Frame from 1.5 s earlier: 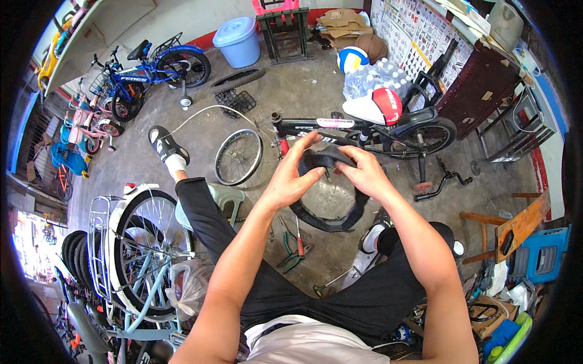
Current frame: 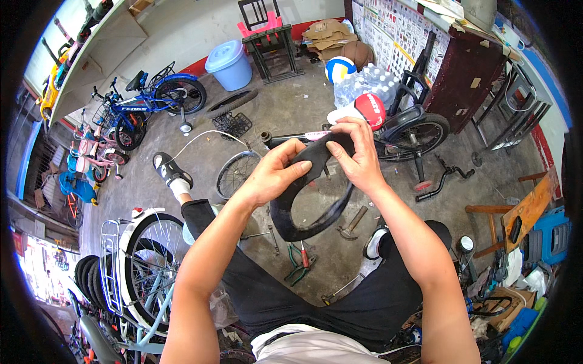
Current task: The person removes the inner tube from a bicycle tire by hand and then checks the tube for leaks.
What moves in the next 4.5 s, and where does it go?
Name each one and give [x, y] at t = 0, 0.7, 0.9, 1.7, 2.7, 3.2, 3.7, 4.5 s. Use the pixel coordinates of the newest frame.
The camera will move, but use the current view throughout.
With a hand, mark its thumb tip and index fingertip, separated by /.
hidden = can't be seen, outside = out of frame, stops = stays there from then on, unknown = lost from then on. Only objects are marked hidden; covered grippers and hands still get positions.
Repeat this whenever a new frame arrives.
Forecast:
black rubber inner tube: [312, 187] [303, 184] [306, 186] [309, 149] [334, 209] [306, 192] [299, 206] [312, 195]
left hand: [312, 165]/[309, 160] [302, 171]/[295, 152] [306, 168]/[303, 153] [253, 49]/[299, 57] [331, 212]/[306, 173] [302, 184]/[299, 167] [294, 182]/[283, 158] [310, 177]/[307, 176]
right hand: [331, 145]/[334, 129] [333, 151]/[338, 142] [334, 148]/[341, 139] [319, 227]/[313, 218] [324, 194]/[325, 194] [313, 197]/[312, 148] [312, 195]/[301, 167] [314, 169]/[310, 165]

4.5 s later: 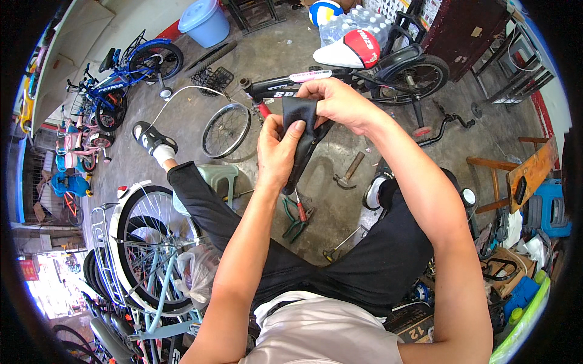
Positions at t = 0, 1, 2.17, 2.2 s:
black rubber inner tube: [302, 141] [310, 131] [336, 123] [336, 122]
left hand: [298, 121]/[294, 120] [317, 116]/[314, 105] [304, 138]/[302, 137] [303, 138]/[303, 137]
right hand: [301, 111]/[296, 107] [311, 72]/[304, 76] [354, 27]/[343, 37] [356, 26]/[346, 37]

